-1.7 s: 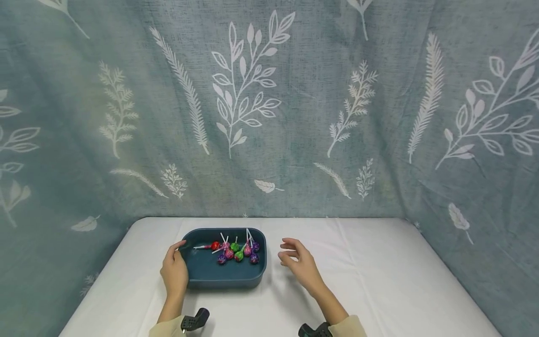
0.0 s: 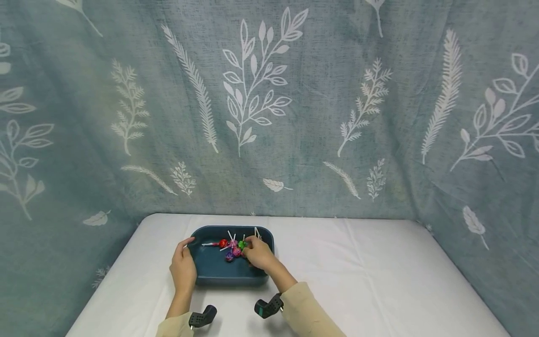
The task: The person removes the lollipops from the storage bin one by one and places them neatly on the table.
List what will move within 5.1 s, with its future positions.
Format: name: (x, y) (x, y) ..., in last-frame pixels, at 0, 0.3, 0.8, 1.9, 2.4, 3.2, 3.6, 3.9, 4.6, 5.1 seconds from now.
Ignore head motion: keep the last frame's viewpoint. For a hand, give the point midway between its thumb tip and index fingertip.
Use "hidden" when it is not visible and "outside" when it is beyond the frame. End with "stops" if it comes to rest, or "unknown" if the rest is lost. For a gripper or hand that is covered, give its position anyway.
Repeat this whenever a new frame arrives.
green lollipop: (244, 253) (244, 252) hidden (246, 251) (253, 252) (284, 251) (288, 256) stops
right hand: (252, 241) (248, 247) (248, 257) (253, 243) (260, 243) (290, 242) (295, 249) (294, 251) stops

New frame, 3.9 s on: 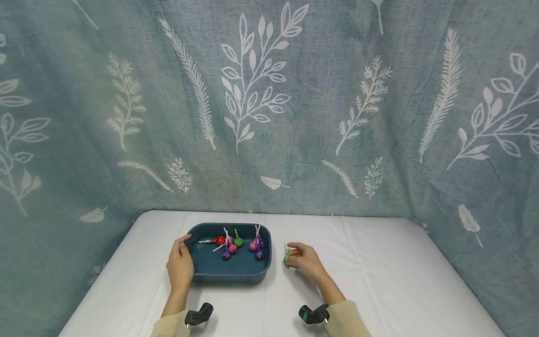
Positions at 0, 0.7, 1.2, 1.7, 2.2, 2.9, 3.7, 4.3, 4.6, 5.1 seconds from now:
right hand: (292, 250) (291, 253) (291, 253) (292, 251) (294, 242) (262, 230) (243, 238) (239, 237) (236, 240) (233, 247)

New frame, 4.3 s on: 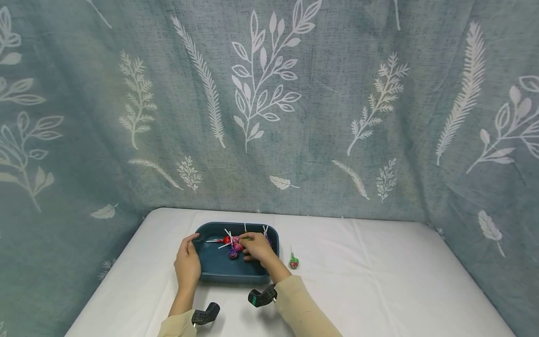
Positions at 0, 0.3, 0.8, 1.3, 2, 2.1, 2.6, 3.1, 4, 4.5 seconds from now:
pink lollipop: (238, 247) (236, 246) (232, 248) (231, 250) (236, 249) (236, 248) (240, 249) (245, 252) (265, 255) (284, 250)
right hand: (247, 237) (243, 239) (240, 246) (241, 250) (243, 243) (244, 241) (248, 242) (252, 245) (272, 247) (291, 243)

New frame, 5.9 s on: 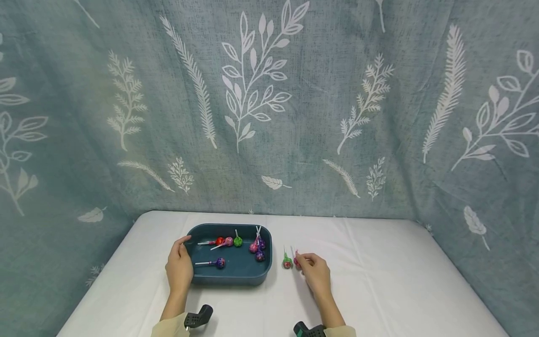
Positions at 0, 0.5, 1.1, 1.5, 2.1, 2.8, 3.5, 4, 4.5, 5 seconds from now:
right hand: (304, 253) (303, 254) (305, 254) (307, 256) (309, 255) (303, 246) (250, 239) (235, 245) (230, 249) (223, 257)

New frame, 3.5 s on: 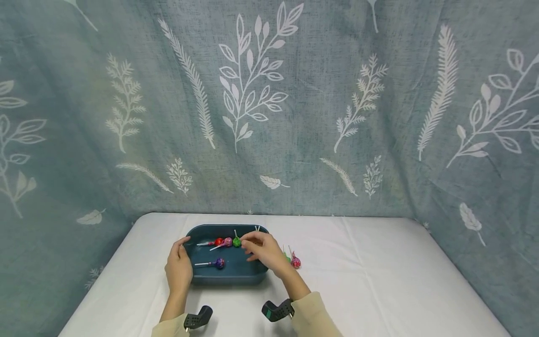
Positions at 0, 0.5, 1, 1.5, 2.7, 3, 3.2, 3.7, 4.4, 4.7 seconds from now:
purple lollipop: (219, 263) (219, 263) (219, 263) (216, 263) (233, 242) (243, 242) (253, 242) (272, 242) (292, 245) (297, 248)
right hand: (249, 238) (234, 244) (229, 248) (222, 256) (241, 240) (251, 239) (260, 238) (280, 238) (299, 240) (304, 243)

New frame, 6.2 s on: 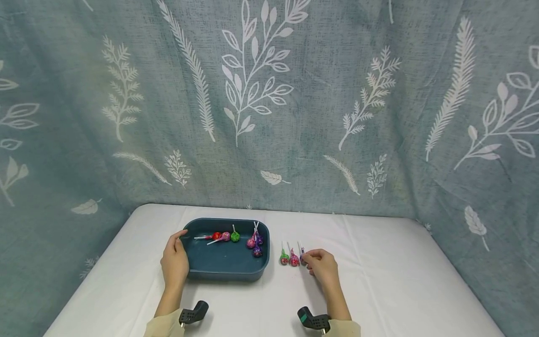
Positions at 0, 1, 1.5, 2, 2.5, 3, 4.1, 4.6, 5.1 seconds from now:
right hand: (310, 252) (308, 253) (310, 252) (312, 248) (305, 242) (267, 229) (243, 231) stops

